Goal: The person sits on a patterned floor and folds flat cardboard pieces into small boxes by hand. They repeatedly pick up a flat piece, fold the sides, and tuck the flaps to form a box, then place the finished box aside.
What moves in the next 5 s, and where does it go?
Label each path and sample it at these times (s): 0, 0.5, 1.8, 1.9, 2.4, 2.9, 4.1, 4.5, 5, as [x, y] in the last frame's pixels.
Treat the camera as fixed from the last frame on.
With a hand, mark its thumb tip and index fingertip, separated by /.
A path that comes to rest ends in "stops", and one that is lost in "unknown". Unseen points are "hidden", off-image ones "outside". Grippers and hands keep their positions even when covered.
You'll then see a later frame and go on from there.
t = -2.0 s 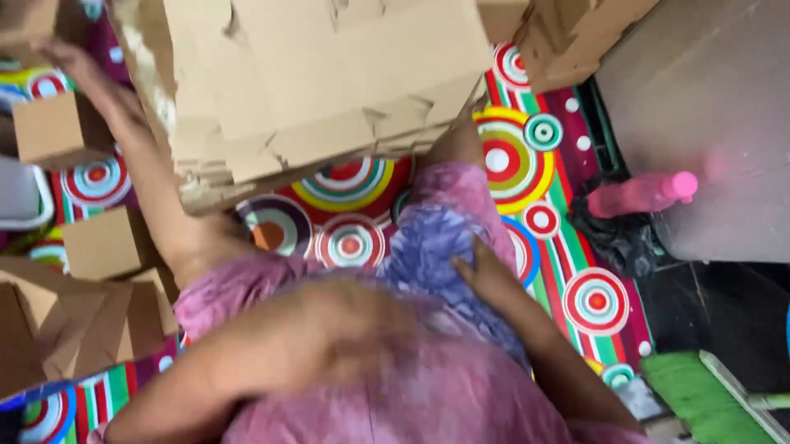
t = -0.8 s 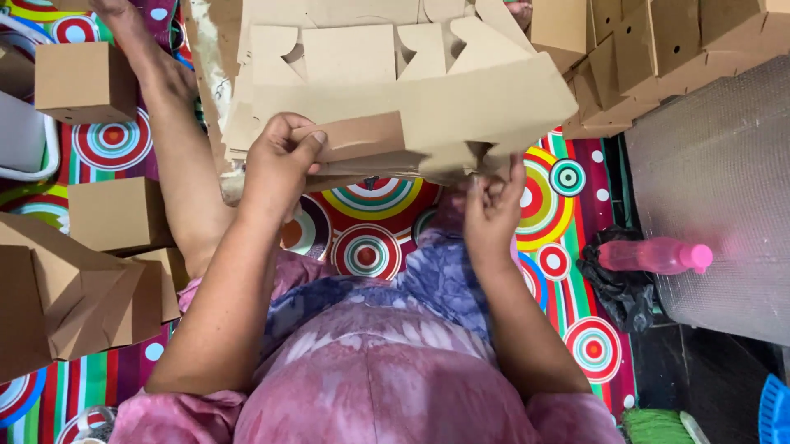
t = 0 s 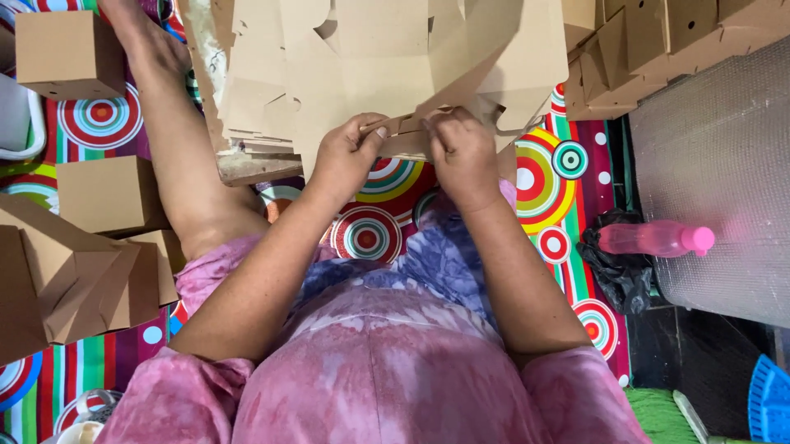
brown cardboard box blank: [407, 68] [400, 67] [415, 66] [416, 66] [407, 75] [390, 72] [414, 72] [414, 70] [411, 63]
left hand: [382, 130]/[389, 119] [357, 147]/[363, 90] [383, 113]/[392, 100] [388, 124]/[403, 105] [248, 63]/[212, 16] [326, 126]/[311, 93] [381, 116]/[400, 81] [385, 105]/[393, 98] [382, 83]/[415, 40]
right hand: [423, 123]/[431, 132] [445, 115]/[449, 118] [429, 116]/[427, 114] [429, 117]/[425, 93] [448, 120]/[456, 124] [450, 103]/[452, 68] [476, 112]/[485, 129] [466, 116]/[469, 118] [466, 114]/[439, 65]

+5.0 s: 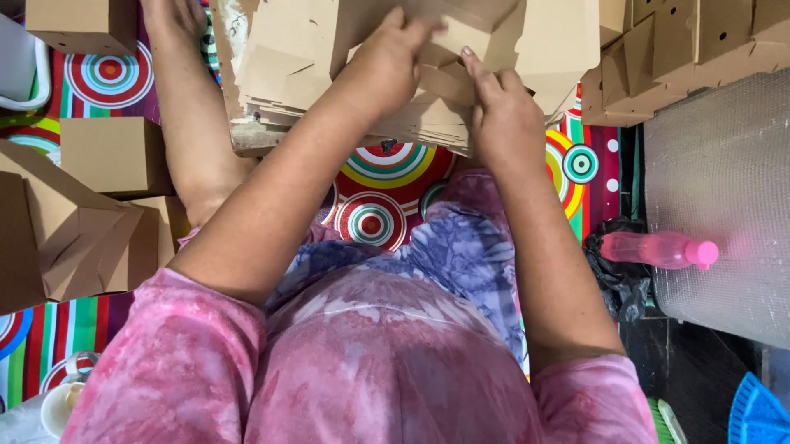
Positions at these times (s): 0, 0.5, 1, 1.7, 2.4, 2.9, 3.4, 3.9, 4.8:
brown cardboard box blank: [444, 43] [445, 53] [445, 56] [449, 41] [438, 57] [448, 80] [452, 64] [448, 72] [419, 49]
left hand: [406, 65]/[445, 23] [417, 66]/[414, 53] [414, 64]/[436, 43] [426, 104]/[443, 48] [412, 87]/[366, 40] [411, 54]/[412, 22] [415, 39]/outside [421, 72]/[436, 29] [390, 69]/[336, 4]
right hand: [489, 104]/[467, 51] [501, 95]/[494, 79] [486, 113]/[470, 70] [446, 110]/[462, 94] [424, 150]/[420, 121] [550, 27]/[560, 34] [545, 60]/[541, 40] [497, 90]/[508, 51] [481, 94]/[478, 68]

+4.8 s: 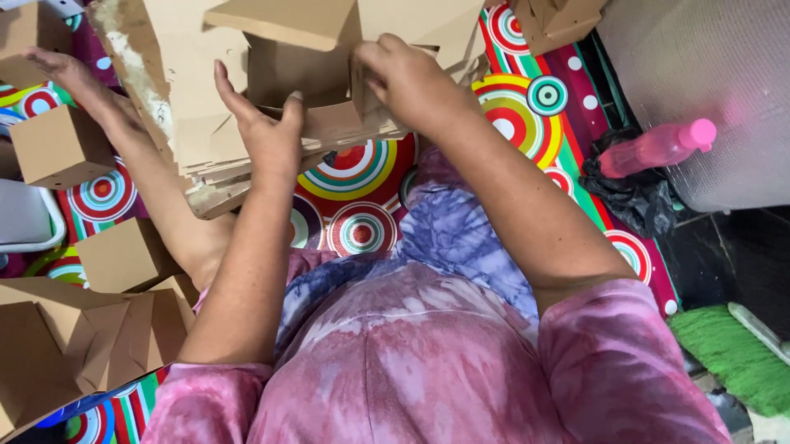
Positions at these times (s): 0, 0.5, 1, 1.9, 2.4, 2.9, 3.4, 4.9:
brown cardboard box blank: [302, 68] [309, 65] [402, 77] [407, 90] [412, 84] [409, 84] [417, 97] [345, 95]
left hand: [291, 95]/[218, 63] [296, 105]/[272, 84] [407, 123]/[389, 88] [399, 130]/[380, 81] [441, 166]/[409, 126] [433, 90]/[441, 90] [394, 101]/[431, 117] [370, 159]/[314, 118]
right hand: [375, 82]/[360, 61] [376, 100]/[368, 83] [450, 74]/[421, 39] [452, 98]/[432, 72] [463, 81]/[450, 38] [470, 123]/[453, 82] [472, 169]/[453, 131] [423, 131]/[396, 103]

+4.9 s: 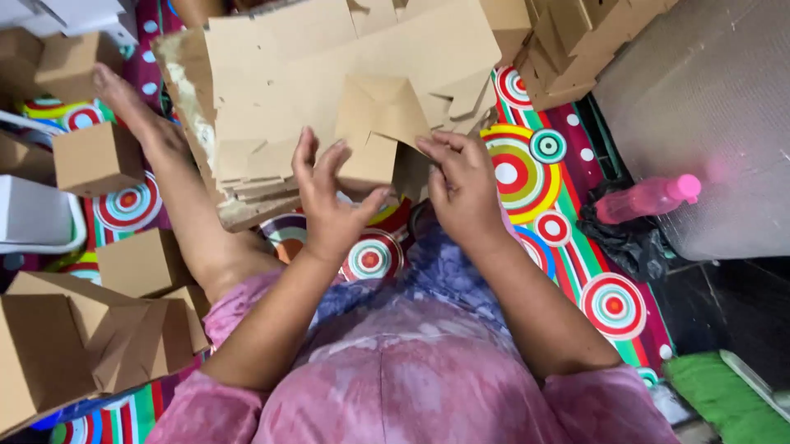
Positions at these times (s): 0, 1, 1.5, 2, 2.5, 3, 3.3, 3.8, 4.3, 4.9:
brown cardboard box blank: [374, 130] [383, 124] [389, 153] [419, 262] [436, 249] [432, 253] [442, 250] [450, 236] [456, 233] [583, 158]
left hand: [389, 186]/[345, 147] [398, 176]/[373, 154] [371, 165]/[358, 138] [437, 225]/[428, 205] [430, 208]/[437, 172] [416, 252]/[404, 184] [420, 247]/[415, 193] [418, 247]/[395, 205] [430, 255]/[399, 202] [437, 221]/[444, 181]
right hand: [439, 165]/[418, 140] [425, 176]/[405, 147] [395, 192]/[395, 143] [437, 238]/[451, 217] [454, 237]/[476, 204] [453, 266]/[468, 226] [471, 251]/[475, 206] [453, 274]/[462, 223] [449, 275]/[447, 248] [593, 169]/[617, 181]

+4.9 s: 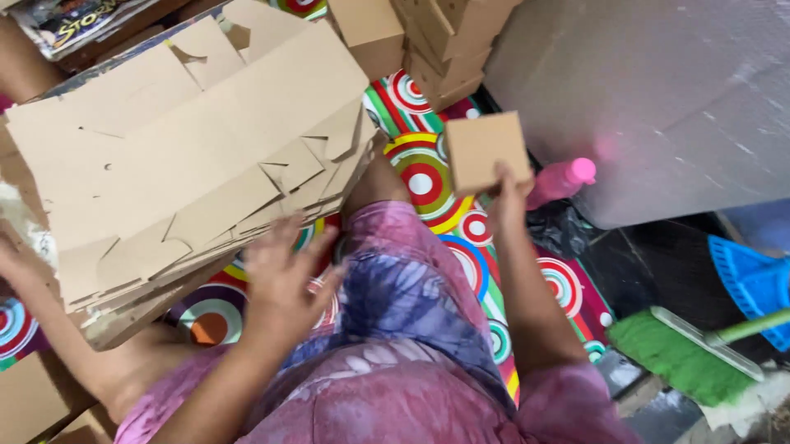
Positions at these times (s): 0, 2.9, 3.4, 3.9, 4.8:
brown cardboard box blank: [488, 153] [462, 113] stops
brown cardboard box blank: [197, 148] [197, 148] [197, 148] [197, 148] [181, 129]
left hand: [344, 272]/[336, 231] outside unknown

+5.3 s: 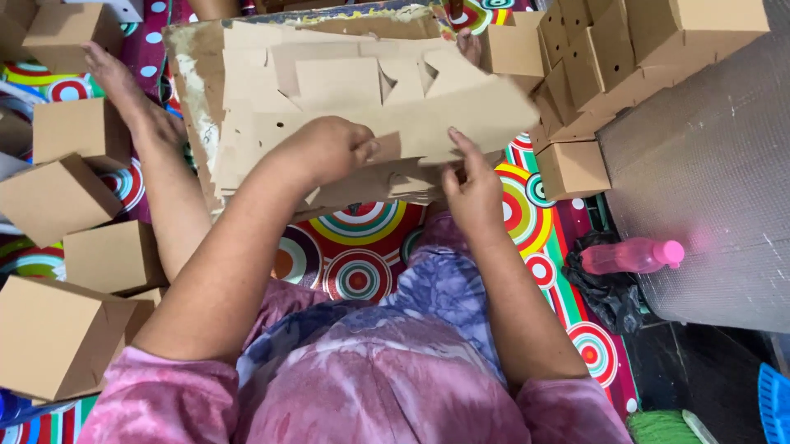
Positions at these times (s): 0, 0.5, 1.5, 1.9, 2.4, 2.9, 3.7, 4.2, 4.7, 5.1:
brown cardboard box blank: [395, 111] [385, 138] [366, 149] [357, 139] [353, 148] [361, 152] [376, 119] [460, 36] [348, 125] [360, 129]
flat brown cardboard sheet: hidden [327, 214] [288, 212] [343, 204] [323, 208] [356, 207] [317, 232] stops
left hand: [368, 152]/[369, 151] [342, 176]/[350, 170] [373, 188]/[379, 183] [346, 215]/[346, 168] [311, 188]/[307, 189] [353, 177]/[350, 165] [232, 119]/[219, 96] [255, 156]/[187, 114] [279, 211]/[271, 172] [308, 208]/[321, 186]
right hand: [449, 167]/[454, 132] [436, 183]/[430, 176] [416, 178]/[399, 164] [422, 166]/[425, 149] [411, 171]/[419, 175] [405, 173]/[412, 179] [417, 175]/[423, 164] [552, 41]/[514, 59] [409, 128]/[398, 100] [367, 231]/[365, 222]

